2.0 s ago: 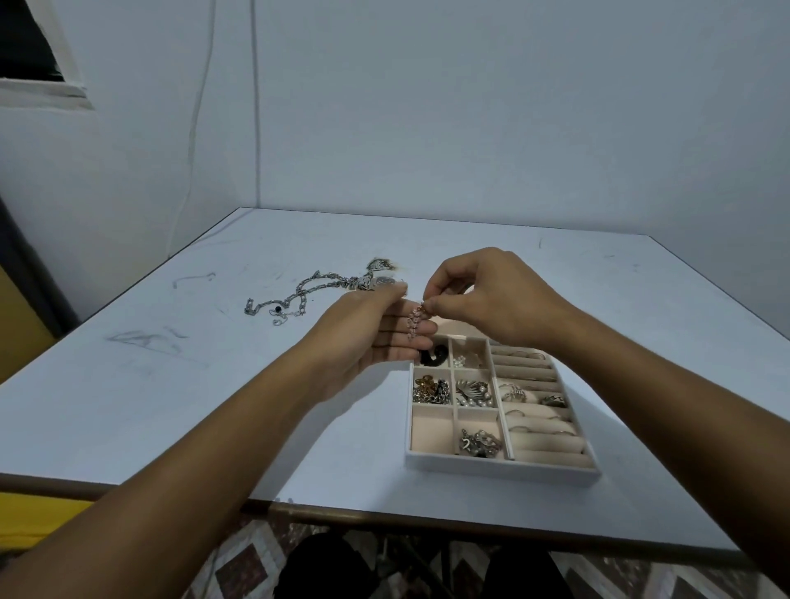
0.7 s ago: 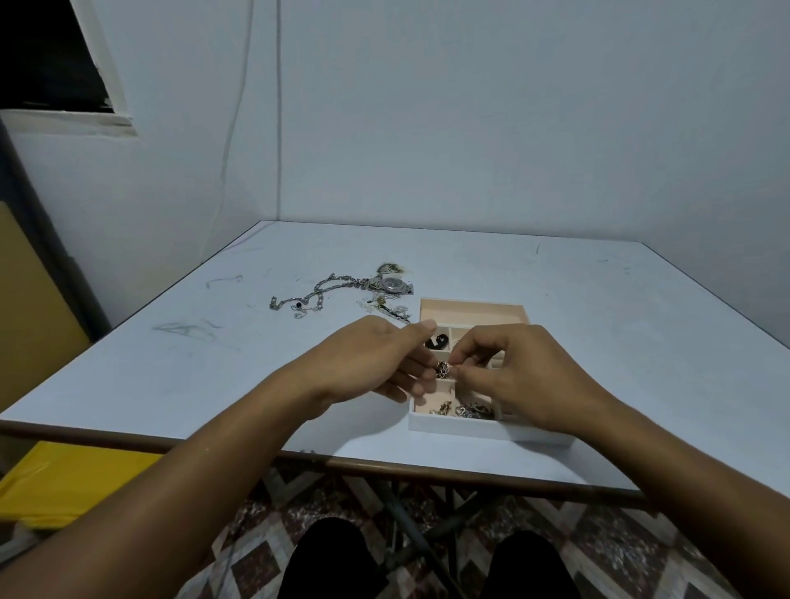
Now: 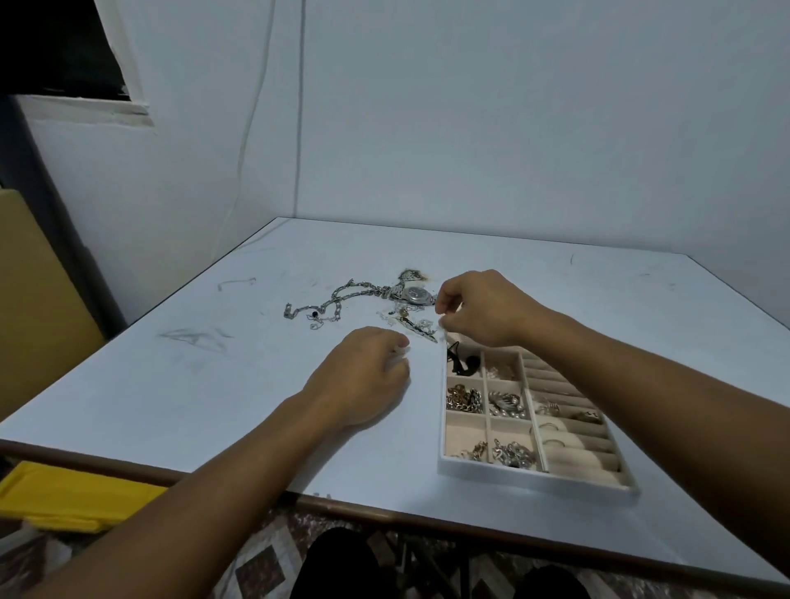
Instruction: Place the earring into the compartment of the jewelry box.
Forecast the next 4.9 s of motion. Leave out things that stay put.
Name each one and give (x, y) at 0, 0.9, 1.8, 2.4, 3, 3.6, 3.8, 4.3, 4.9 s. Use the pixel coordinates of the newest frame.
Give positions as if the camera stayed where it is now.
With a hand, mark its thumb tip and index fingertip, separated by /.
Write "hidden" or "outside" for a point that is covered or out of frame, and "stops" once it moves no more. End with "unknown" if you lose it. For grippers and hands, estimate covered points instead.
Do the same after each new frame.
small openwork dangle earring: hidden (425, 315) (427, 306) (456, 339) (474, 387) (473, 445) stops
left hand: (403, 359)/(405, 352) (393, 321)/(394, 297) (410, 273)/(429, 294) (446, 294)/(465, 326) (472, 329)/(488, 379) (477, 348)/(470, 395) (451, 337)/(452, 378) (393, 325)/(398, 348) (392, 352)/(378, 362)
right hand: (444, 321)/(436, 318) (435, 299)/(432, 313) (433, 292)/(435, 299) (465, 328)/(467, 335) (486, 383)/(489, 388) (499, 389)/(502, 402) (494, 381)/(494, 396) (446, 322)/(439, 330) (416, 332)/(420, 324)

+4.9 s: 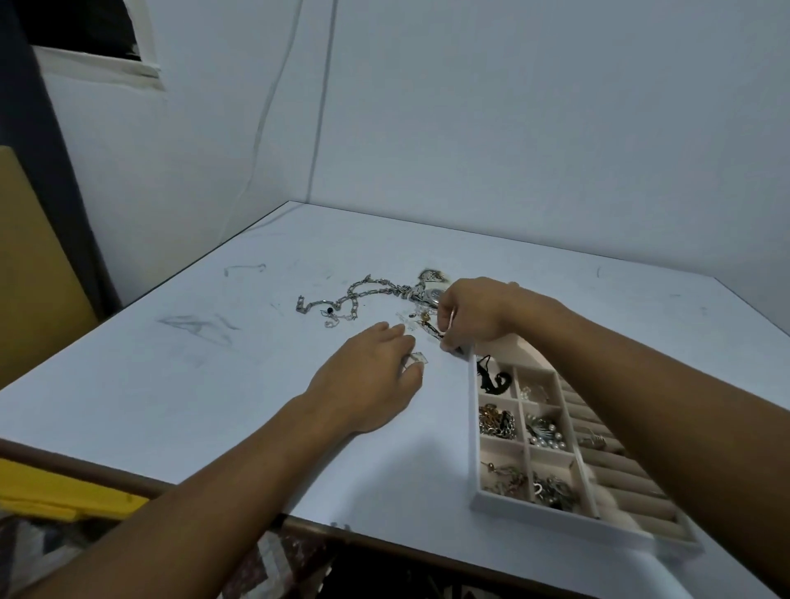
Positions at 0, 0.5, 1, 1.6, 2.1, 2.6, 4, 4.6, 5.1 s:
silver looped earring: hidden (438, 335) (443, 321) (466, 323) (491, 369) (501, 404) (503, 472) stops
left hand: (415, 360)/(397, 369) (415, 358)/(394, 372) (436, 323)/(458, 319) (451, 322)/(473, 328) (480, 364)/(512, 380) (468, 416)/(508, 413) (409, 361)/(400, 354) (391, 348)/(381, 363) (399, 324)/(394, 334)
right hand: (440, 339)/(443, 331) (453, 341)/(450, 344) (447, 317)/(451, 322) (474, 332)/(477, 330) (503, 377)/(512, 377) (516, 414)/(526, 415) (433, 308)/(428, 310) (437, 309)/(416, 302) (443, 313)/(435, 324)

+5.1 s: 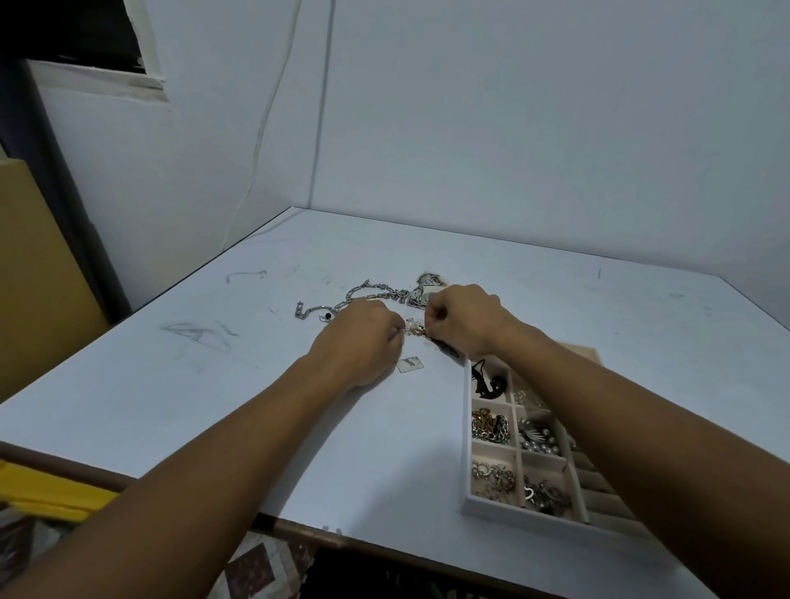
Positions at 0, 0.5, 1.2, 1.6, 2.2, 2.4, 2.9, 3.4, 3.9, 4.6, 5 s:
heart-shaped earring: (420, 330) (436, 315) (456, 304) (473, 340) (496, 408) (493, 443) (497, 485) hidden hidden hidden hidden
clear crystal dangle earring: (410, 326) (410, 326) (410, 326) (410, 326) (410, 326) (410, 326) (410, 326) (410, 326) (406, 325) (413, 309) (418, 305)
left hand: (396, 329)/(392, 340) (381, 300)/(396, 294) (428, 266)/(449, 296) (453, 291)/(472, 323) (498, 338)/(510, 389) (506, 368)/(507, 421) (442, 370)/(445, 388) (394, 374)/(382, 372) (391, 370)/(384, 365) (384, 289)/(404, 297) (395, 276)/(418, 299)
right hand: (440, 318)/(432, 329) (443, 304)/(438, 305) (459, 293)/(453, 294) (481, 325)/(472, 327) (520, 401)/(509, 403) (524, 436)/(509, 440) (503, 413)/(494, 413) (406, 323)/(407, 311) (419, 316)/(417, 328) (427, 298)/(415, 297) (430, 297)/(417, 295)

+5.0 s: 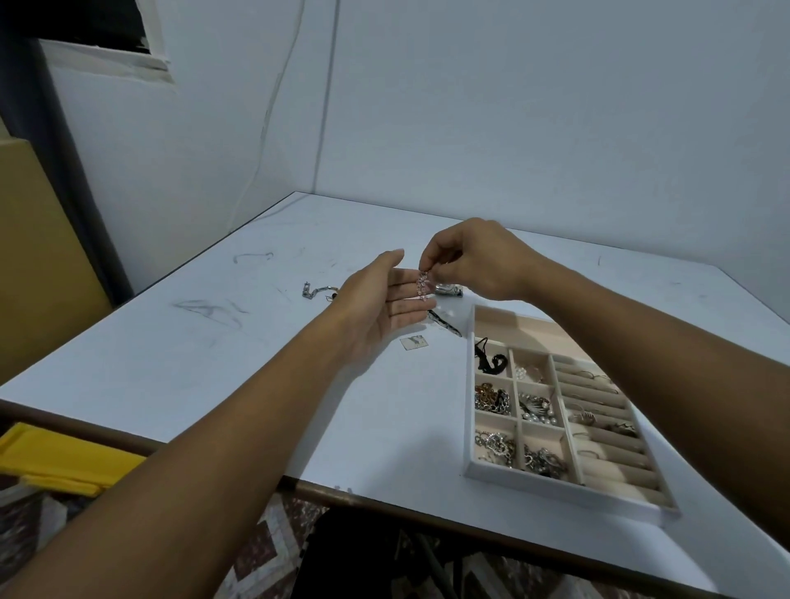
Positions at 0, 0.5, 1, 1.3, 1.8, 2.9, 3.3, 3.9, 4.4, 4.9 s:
clear crystal dangle earring: (423, 285) (450, 308) (492, 362) (503, 399) (508, 439) hidden hidden hidden hidden hidden
silver earring with black stone: (332, 295) (332, 295) (332, 295) (332, 295) (332, 295) (332, 295) (337, 300) (345, 307) (355, 294) (364, 287)
silver chain necklace: (321, 290) (321, 290) (321, 290) (321, 290) (321, 290) (321, 290) (321, 290) (321, 290) (342, 286) (353, 286)
left hand: (402, 255)/(424, 279) (428, 272)/(454, 306) (478, 306)/(501, 362) (500, 326)/(508, 393) (510, 339)/(502, 415) (325, 343)/(322, 339) (326, 338)/(332, 322) (311, 327)/(327, 310) (330, 309)/(334, 285) (335, 278)/(341, 273)
right hand: (436, 276)/(423, 275) (462, 296)/(451, 292) (504, 346)/(495, 345) (516, 383)/(504, 381) (517, 408)/(509, 404) (334, 308)/(345, 301) (344, 299)/(349, 308) (350, 286)/(354, 285) (359, 279)/(357, 275) (369, 262)/(361, 268)

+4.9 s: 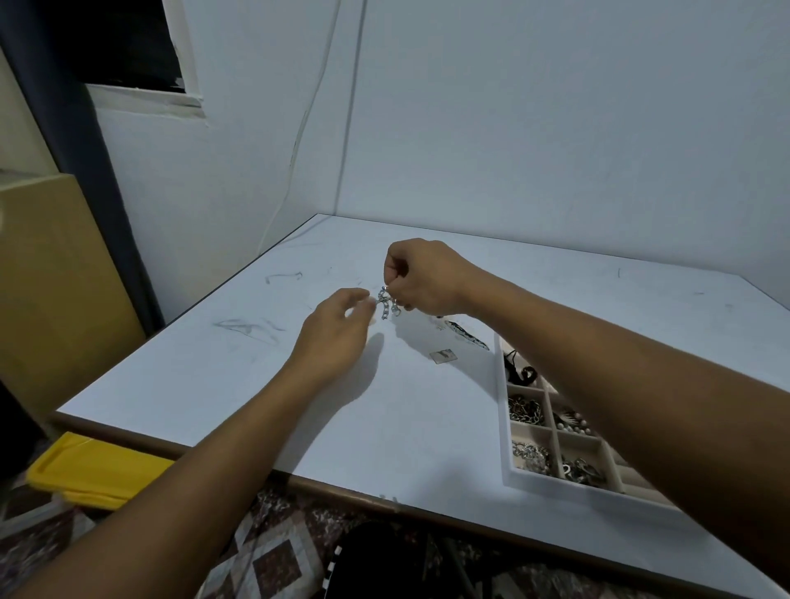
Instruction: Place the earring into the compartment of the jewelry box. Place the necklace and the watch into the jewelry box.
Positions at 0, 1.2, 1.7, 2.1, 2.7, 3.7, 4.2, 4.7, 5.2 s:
silver earring with black stone: (394, 304) (467, 334) (517, 375) (545, 406) (533, 427) (533, 451) stops
silver chain necklace: (384, 303) (388, 297) (388, 297) (388, 297) (388, 297) (388, 297) (370, 298) (368, 295) (370, 288)
left hand: (369, 296)/(372, 291) (434, 286)/(474, 321) (494, 315)/(536, 373) (518, 336)/(555, 403) (528, 366)/(531, 412) (344, 309)/(348, 296) (335, 304)/(338, 300) (338, 302)/(330, 306) (363, 245)/(361, 250)
right hand: (400, 280)/(393, 286) (481, 304)/(467, 299) (540, 349)/(531, 342) (570, 382)/(565, 376) (562, 427)/(556, 415) (428, 313)/(410, 290) (396, 297)/(387, 295) (387, 298)/(383, 288) (364, 304)/(358, 277)

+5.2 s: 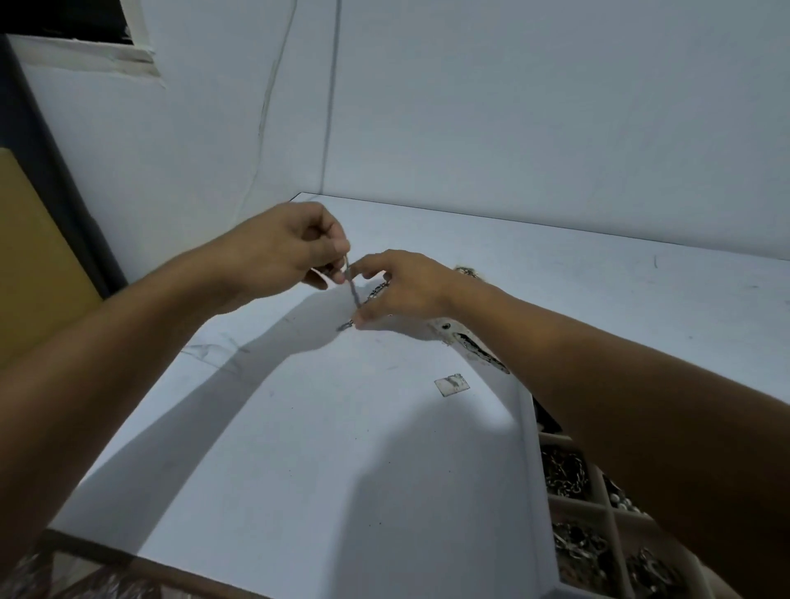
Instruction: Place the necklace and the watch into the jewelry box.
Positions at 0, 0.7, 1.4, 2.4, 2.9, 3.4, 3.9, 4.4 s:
silver chain necklace: (357, 300) (437, 222) (530, 226) (383, 257) (405, 261) (420, 286) (368, 249) (364, 233)
left hand: (346, 242)/(344, 250) (313, 215)/(334, 251) (316, 153)/(357, 163) (135, 31)/outside (410, 198)/(443, 222) (440, 216)/(460, 255) (362, 195)/(401, 205) (299, 163)/(327, 146)
right hand: (352, 315)/(344, 278) (389, 118)/(389, 151) (437, 95)/(441, 148) (491, 247)/(481, 286) (404, 141)/(415, 170) (413, 162)/(425, 185) (422, 197)/(432, 204) (440, 319)/(440, 336)

